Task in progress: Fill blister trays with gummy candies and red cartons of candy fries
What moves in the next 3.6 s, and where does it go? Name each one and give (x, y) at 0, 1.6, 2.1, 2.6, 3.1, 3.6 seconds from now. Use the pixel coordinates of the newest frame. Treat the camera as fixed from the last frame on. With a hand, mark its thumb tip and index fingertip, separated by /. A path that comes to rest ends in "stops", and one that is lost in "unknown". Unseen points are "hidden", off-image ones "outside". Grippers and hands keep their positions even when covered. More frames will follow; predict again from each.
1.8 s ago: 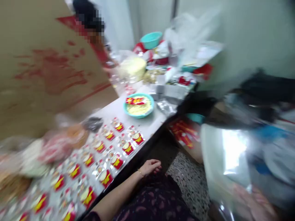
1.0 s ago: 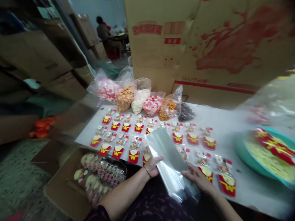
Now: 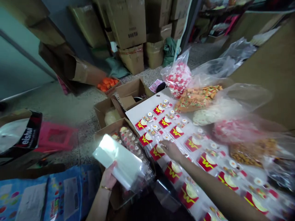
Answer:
stack of clear plastic bags: (121, 161) (112, 163) (108, 164) (106, 167) (108, 166) (102, 163)
blister tray with red fries carton: (143, 123) (143, 123) (143, 123) (142, 122) (142, 123) (136, 125)
left hand: (116, 161)/(117, 157) (110, 166)/(112, 162) (106, 166)/(108, 161) (105, 168)/(105, 165) (107, 167)/(108, 164) (103, 168)/(103, 166)
right hand: (162, 144)/(159, 141) (215, 171)/(214, 169) (150, 135)/(146, 132) (147, 130)/(144, 126) (145, 130)/(144, 130) (139, 130)/(139, 131)

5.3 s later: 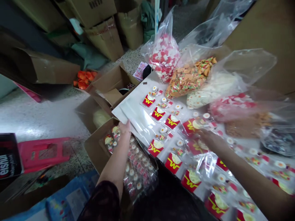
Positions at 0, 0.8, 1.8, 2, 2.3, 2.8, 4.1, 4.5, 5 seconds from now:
clear plastic bag: hidden (124, 161) (200, 219) outside outside outside outside outside outside
left hand: (132, 122)/(128, 122) (120, 149)/(119, 150) (195, 216)/(202, 196) (195, 214)/(195, 200) (179, 219)/(181, 219) outside outside outside outside/(162, 220)
right hand: (203, 137)/(195, 133) (153, 159)/(148, 147) (197, 191)/(196, 194) (209, 209)/(200, 207) outside outside outside outside outside/(177, 209)

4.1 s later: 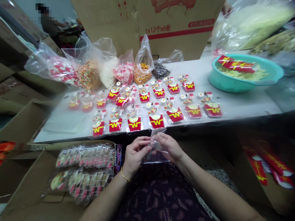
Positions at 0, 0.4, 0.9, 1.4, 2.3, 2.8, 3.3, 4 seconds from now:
blister tray with red fries carton: (99, 125) (99, 125) (99, 125) (99, 125) (90, 121) (98, 121) (105, 124) (95, 126)
clear plastic bag: (154, 149) (145, 149) (104, 152) (88, 157) (61, 154) (74, 135) (93, 143) hidden
left hand: (150, 147)/(151, 143) (137, 143)/(137, 144) (97, 152)/(95, 155) (82, 156)/(82, 159) (61, 150)/(61, 154) (77, 134)/(77, 138) (93, 131)/(92, 128) unknown
right hand: (158, 136)/(155, 141) (156, 134)/(160, 141) (110, 146)/(112, 138) (89, 155)/(92, 161) (98, 119)/(81, 117) (105, 125)/(95, 114) (110, 128)/(102, 117) (103, 127)/(91, 120)

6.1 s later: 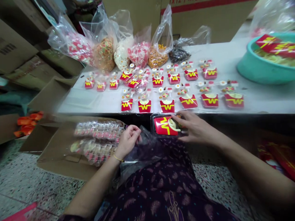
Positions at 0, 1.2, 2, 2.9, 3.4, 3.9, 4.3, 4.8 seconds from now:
blister tray with red fries carton: (170, 126) (163, 124) (161, 144) (152, 143) (156, 145) (150, 154) (122, 165) (93, 147)
clear plastic bag: (141, 153) (136, 150) (135, 153) (141, 149) (151, 148) (148, 156) (121, 166) (92, 148)
left hand: (140, 132)/(141, 133) (146, 126)/(142, 131) (148, 139)/(151, 126) (150, 137)/(151, 139) (149, 139)/(152, 140) (170, 135)/(169, 138) (136, 152)/(137, 140) (103, 136)/(105, 132)
right hand: (178, 136)/(171, 116) (173, 134)/(162, 113) (173, 151)/(158, 133) (158, 152)/(145, 130) (171, 127)/(169, 129) (145, 150)/(144, 146) (138, 154)/(140, 156) (150, 136)/(149, 137)

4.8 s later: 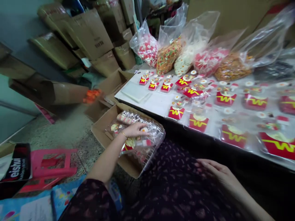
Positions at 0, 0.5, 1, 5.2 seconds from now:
blister tray with red fries carton: (135, 140) (136, 125) (141, 118) hidden
clear plastic bag: (134, 141) (135, 126) (140, 118) hidden
left hand: (149, 135)/(148, 131) (150, 117)/(149, 116) (153, 106)/(150, 109) (152, 98)/(152, 100)
right hand: (201, 162)/(196, 161) (180, 137)/(176, 139) (187, 127)/(183, 128) (192, 93)/(188, 82)

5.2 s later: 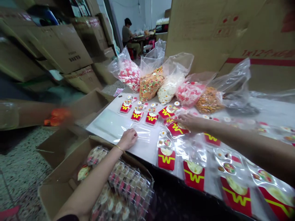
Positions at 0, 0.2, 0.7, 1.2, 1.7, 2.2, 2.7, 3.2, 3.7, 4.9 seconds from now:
blister tray with red fries carton: (180, 127) (173, 129) (179, 158) outside outside outside outside outside outside (101, 155)
clear plastic bag: (139, 133) (140, 138) (144, 174) outside outside outside outside outside outside (100, 155)
left hand: (137, 136)/(137, 137) (139, 138)/(139, 139) (151, 171)/(152, 173) outside outside outside outside outside outside (86, 154)/(87, 149)
right hand: (182, 130)/(176, 117) (177, 138)/(169, 120) (184, 176)/(178, 144) outside outside outside outside outside outside outside

